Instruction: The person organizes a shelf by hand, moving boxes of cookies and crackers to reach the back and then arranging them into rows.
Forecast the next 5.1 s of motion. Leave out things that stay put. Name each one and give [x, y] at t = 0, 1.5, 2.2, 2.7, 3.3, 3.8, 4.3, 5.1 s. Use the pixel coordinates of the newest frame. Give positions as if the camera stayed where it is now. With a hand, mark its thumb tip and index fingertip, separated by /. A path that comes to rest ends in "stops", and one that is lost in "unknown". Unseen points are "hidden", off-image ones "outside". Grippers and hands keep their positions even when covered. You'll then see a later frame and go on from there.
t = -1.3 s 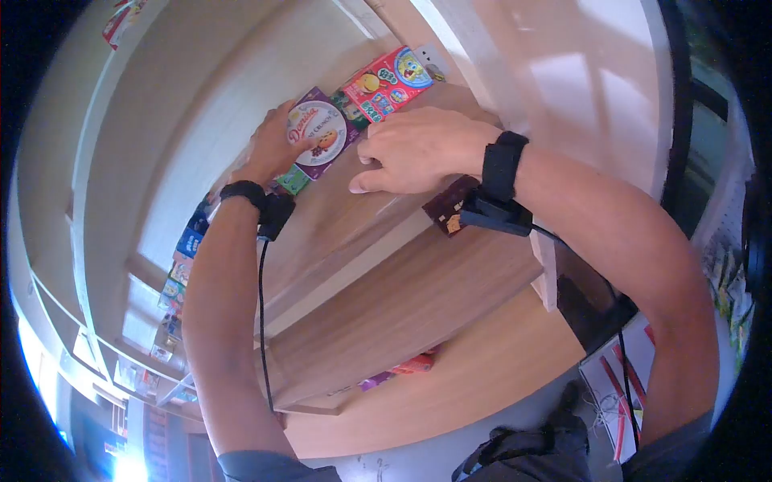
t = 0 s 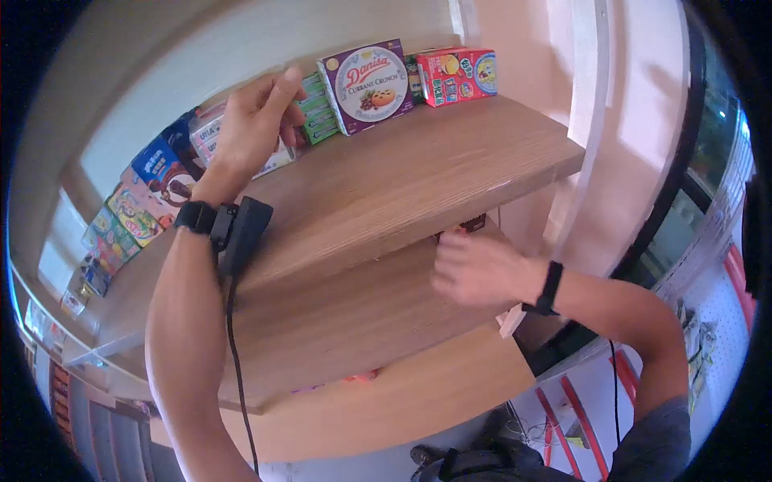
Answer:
maroon soda cracker box: [468, 225] [497, 71] [464, 85] [480, 91] stops
left hand: [298, 73]/[301, 103] [301, 92]/[298, 120] [310, 105]/[303, 131] [305, 111]/[299, 124] [317, 150]/[313, 150] [351, 131]/[335, 132] [355, 134]/[333, 122] [353, 140]/[330, 124]
right hand: [459, 283]/[450, 275] [527, 161]/[479, 15] [483, 106]/[452, 51] [452, 219]/[434, 149] [442, 226]/[431, 173] [468, 227]/[461, 171] [464, 227]/[462, 171] [460, 222]/[458, 175]

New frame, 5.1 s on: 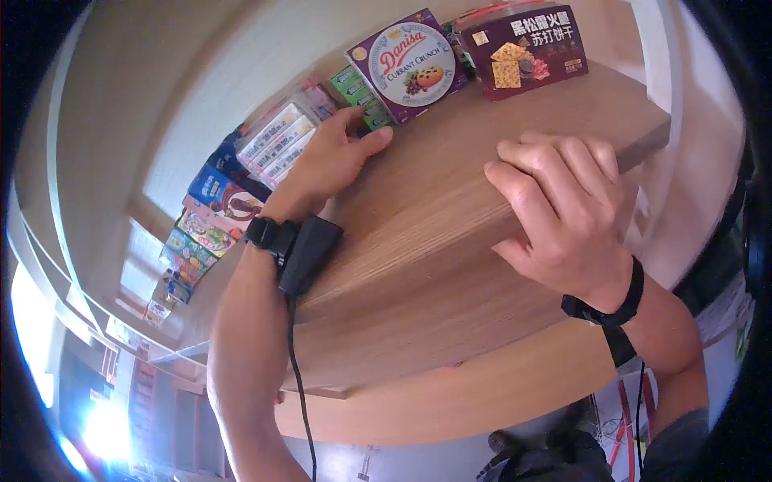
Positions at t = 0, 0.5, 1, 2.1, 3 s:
purple Danisa cookie box: [408, 66] [408, 66] [405, 65] [421, 53] [433, 62]
left hand: [392, 135]/[370, 119] [388, 127]/[372, 108] [404, 130]/[382, 97] [481, 111]/[463, 71] [448, 142]/[430, 105]
right hand: [518, 224]/[504, 173] [522, 224]/[505, 172] [524, 224]/[509, 177] [524, 201]/[533, 196] [523, 210]/[529, 198]

